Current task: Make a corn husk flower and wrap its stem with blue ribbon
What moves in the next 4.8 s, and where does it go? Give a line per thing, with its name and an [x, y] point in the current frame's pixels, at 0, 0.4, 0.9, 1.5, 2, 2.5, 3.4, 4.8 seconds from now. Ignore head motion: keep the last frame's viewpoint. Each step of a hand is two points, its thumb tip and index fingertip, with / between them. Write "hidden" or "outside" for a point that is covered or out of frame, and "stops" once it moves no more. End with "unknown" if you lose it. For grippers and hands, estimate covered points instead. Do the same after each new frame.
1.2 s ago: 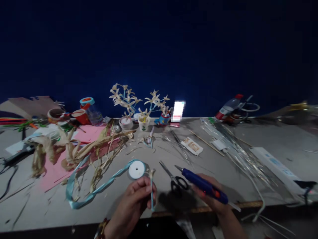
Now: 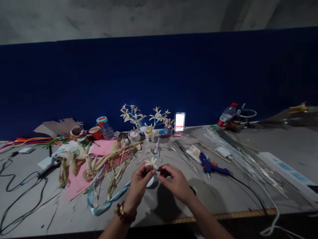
corn husk flower with blue stem: [152, 165] [155, 163] [167, 154] [162, 151] [162, 150] [156, 147] stops
narrow corn husk strip: hidden hidden [142, 156] [142, 156] [142, 156] [142, 156] [142, 156] [147, 161]
left hand: [155, 169]/[153, 172] [154, 167]/[154, 169] [133, 165]/[135, 166] [138, 169]/[141, 170] [140, 169]/[142, 171] [159, 188]/[162, 187] [169, 199]/[172, 197] [143, 163]/[143, 163]
right hand: [159, 175]/[158, 173] [160, 169]/[159, 170] [173, 160]/[174, 163] [169, 156]/[168, 158] [167, 154]/[168, 156] [144, 196]/[141, 173] [163, 177]/[159, 178] [165, 157]/[165, 159]

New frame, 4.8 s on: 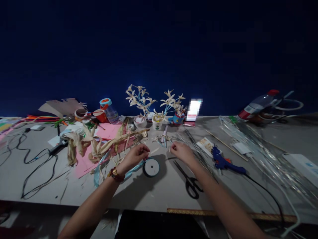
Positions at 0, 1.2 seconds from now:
narrow corn husk strip: [154, 152] [159, 165]
right hand: [172, 148]/[172, 150] [161, 173]/[164, 177]

